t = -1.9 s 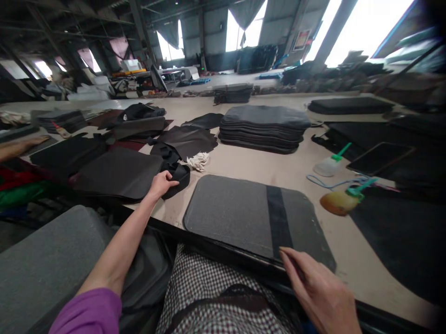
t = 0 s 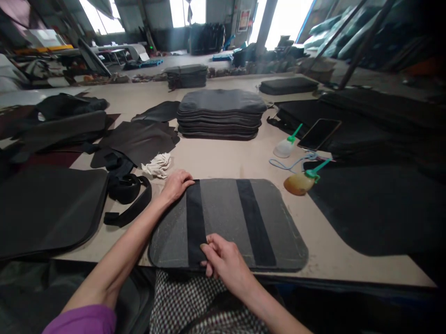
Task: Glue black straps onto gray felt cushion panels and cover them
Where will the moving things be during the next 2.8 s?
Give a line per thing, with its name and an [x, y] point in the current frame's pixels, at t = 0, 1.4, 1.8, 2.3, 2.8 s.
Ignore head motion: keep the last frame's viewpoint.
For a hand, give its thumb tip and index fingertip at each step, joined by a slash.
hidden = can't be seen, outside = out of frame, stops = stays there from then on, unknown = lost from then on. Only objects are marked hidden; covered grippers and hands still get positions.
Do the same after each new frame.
black fabric cover with printed lettering: [373, 204] [373, 204] [373, 204] [373, 204] [396, 213]
left hand: [194, 181]/[192, 182] [192, 193]/[193, 189] [193, 196]/[194, 189] [192, 187]/[189, 187] [217, 185]/[211, 176]
right hand: [201, 243]/[205, 252] [193, 257]/[196, 255] [193, 259]/[193, 256] [293, 265]/[279, 254] [375, 261]/[359, 251]

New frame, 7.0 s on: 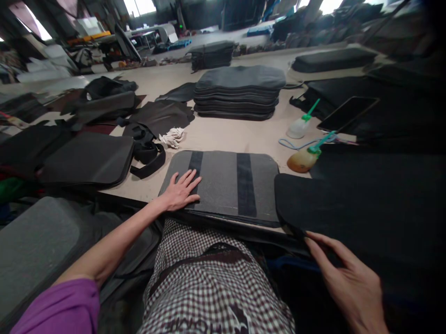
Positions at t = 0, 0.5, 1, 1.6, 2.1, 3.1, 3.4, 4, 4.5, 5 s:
black fabric cover with printed lettering: [362, 227] [366, 231] [320, 238] [325, 249] [224, 179] [213, 183] [214, 183] [214, 184] [220, 183] [221, 187]
left hand: [198, 194]/[201, 178] [254, 199]/[258, 203] [275, 211]/[271, 206] [265, 202]/[251, 207] [183, 163]/[179, 164] [179, 171]/[171, 161] [179, 171]/[171, 161] [178, 175]/[170, 164] [175, 174]/[169, 165] [174, 176]/[171, 167]
right hand: [311, 243]/[310, 233] [295, 245]/[291, 236] [412, 269]/outside outside [315, 184]/[312, 185] [283, 185]/[285, 170] [284, 186]/[285, 172] [284, 185]/[283, 172] [281, 186]/[282, 174] [270, 196]/[265, 191]

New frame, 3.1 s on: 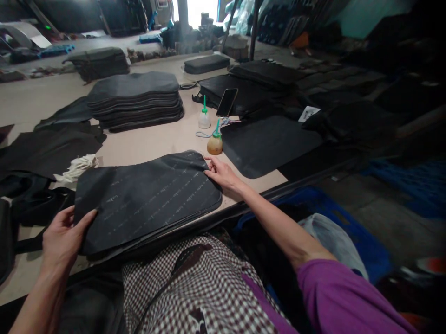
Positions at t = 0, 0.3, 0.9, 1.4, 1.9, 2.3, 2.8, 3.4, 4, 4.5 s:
black fabric cover with printed lettering: [148, 202] [150, 202] [150, 203] [157, 198] [160, 200] stops
left hand: [100, 211]/[83, 204] [101, 211]/[85, 203] [101, 216]/[84, 208] [98, 216]/[86, 209] [98, 219]/[89, 211] [100, 221]/[89, 212] [100, 223]/[90, 214] [101, 223]/[90, 214] [100, 223]/[90, 215] [99, 224]/[80, 212]
right hand: [207, 173]/[203, 160] [208, 173]/[204, 161] [208, 172]/[203, 161] [206, 174]/[203, 164] [203, 186]/[199, 183] [203, 186]/[199, 184] [203, 185]/[199, 183] [203, 186]/[198, 183] [201, 184]/[197, 181] [202, 183]/[197, 179]

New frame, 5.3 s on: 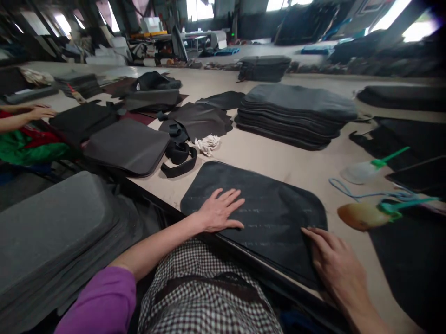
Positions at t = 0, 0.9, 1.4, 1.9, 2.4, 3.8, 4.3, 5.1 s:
left hand: [244, 229]/[244, 202] [214, 203]/[216, 183] [208, 166]/[208, 158] [210, 166]/[212, 159] [218, 161]/[215, 154] [196, 186]/[194, 175] [201, 189]/[201, 174] [236, 189]/[237, 174]
right hand: [312, 243]/[303, 232] [318, 252]/[306, 236] [318, 250]/[307, 235] [316, 249]/[306, 234] [317, 250]/[306, 234] [312, 248]/[302, 232] [321, 248]/[307, 233] [286, 201]/[298, 190]

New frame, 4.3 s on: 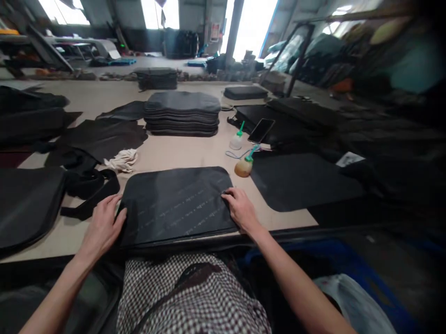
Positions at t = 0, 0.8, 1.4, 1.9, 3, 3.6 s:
left hand: [126, 210]/[122, 194] [165, 191]/[163, 177] stops
right hand: [230, 201]/[221, 196] [203, 181]/[207, 169] [219, 170]/[215, 163] [220, 172]/[216, 162] [221, 165]/[223, 169] [222, 166]/[221, 166]

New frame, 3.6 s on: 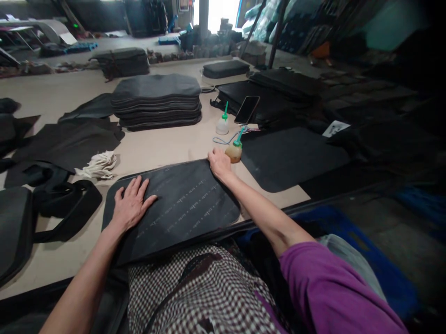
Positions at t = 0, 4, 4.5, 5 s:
black fabric cover with printed lettering: [176, 206] [167, 177] hidden hidden
plain black rounded sheet: hidden [185, 231] [176, 205] [177, 203]
left hand: [153, 196]/[148, 181] [101, 241]/[108, 226] [114, 211]/[113, 212] [144, 214]/[137, 194]
right hand: [211, 155]/[210, 156] [235, 202]/[234, 194] [222, 181]/[226, 176] [226, 175]/[234, 165]

